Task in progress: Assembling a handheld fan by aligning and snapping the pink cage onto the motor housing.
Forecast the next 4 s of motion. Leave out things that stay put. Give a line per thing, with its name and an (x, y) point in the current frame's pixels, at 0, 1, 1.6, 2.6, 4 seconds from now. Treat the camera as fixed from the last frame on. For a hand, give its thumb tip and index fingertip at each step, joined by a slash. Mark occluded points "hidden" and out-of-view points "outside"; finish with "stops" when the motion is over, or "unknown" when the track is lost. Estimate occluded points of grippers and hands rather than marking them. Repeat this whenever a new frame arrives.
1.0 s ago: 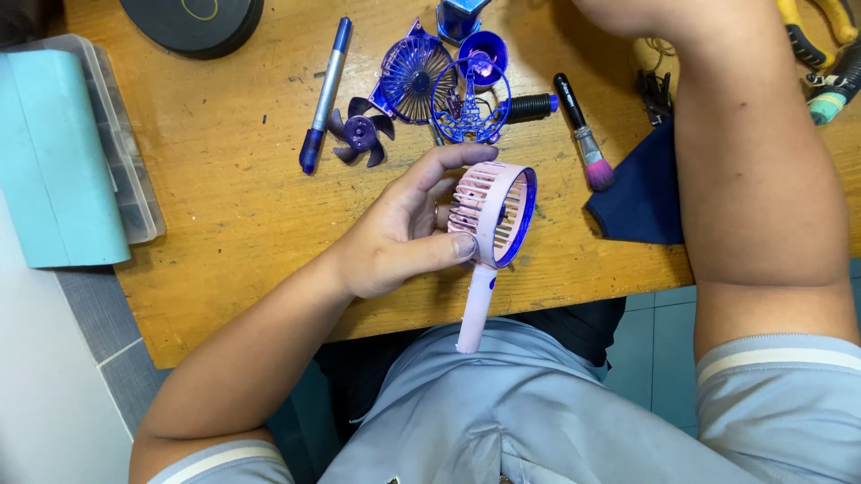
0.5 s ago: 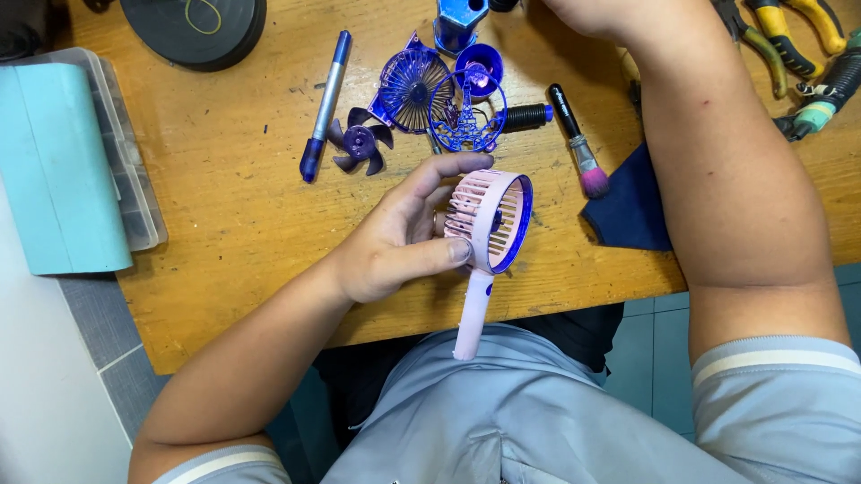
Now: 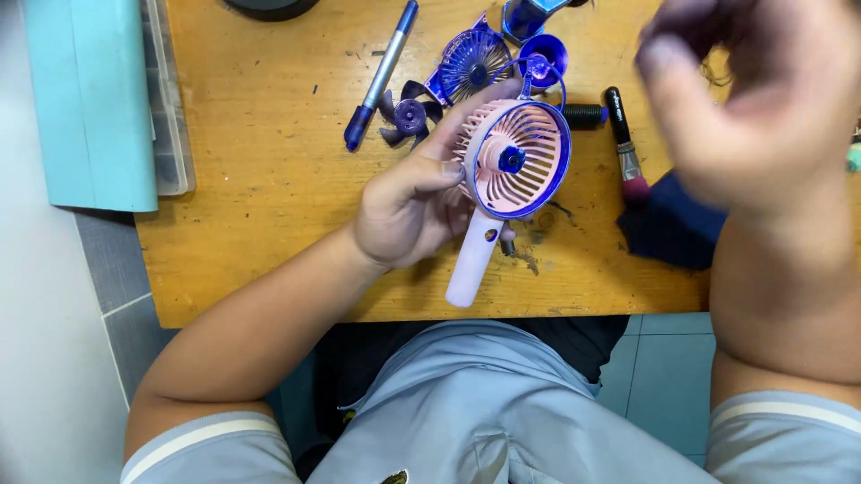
pink handheld fan housing: (506, 175) (482, 156) (515, 188) (529, 198) (380, 110)
left hand: (460, 180)/(511, 88) (473, 179)/(478, 63) (520, 233)/(520, 111) (533, 260)/(528, 126) (287, 60)/(408, 28)

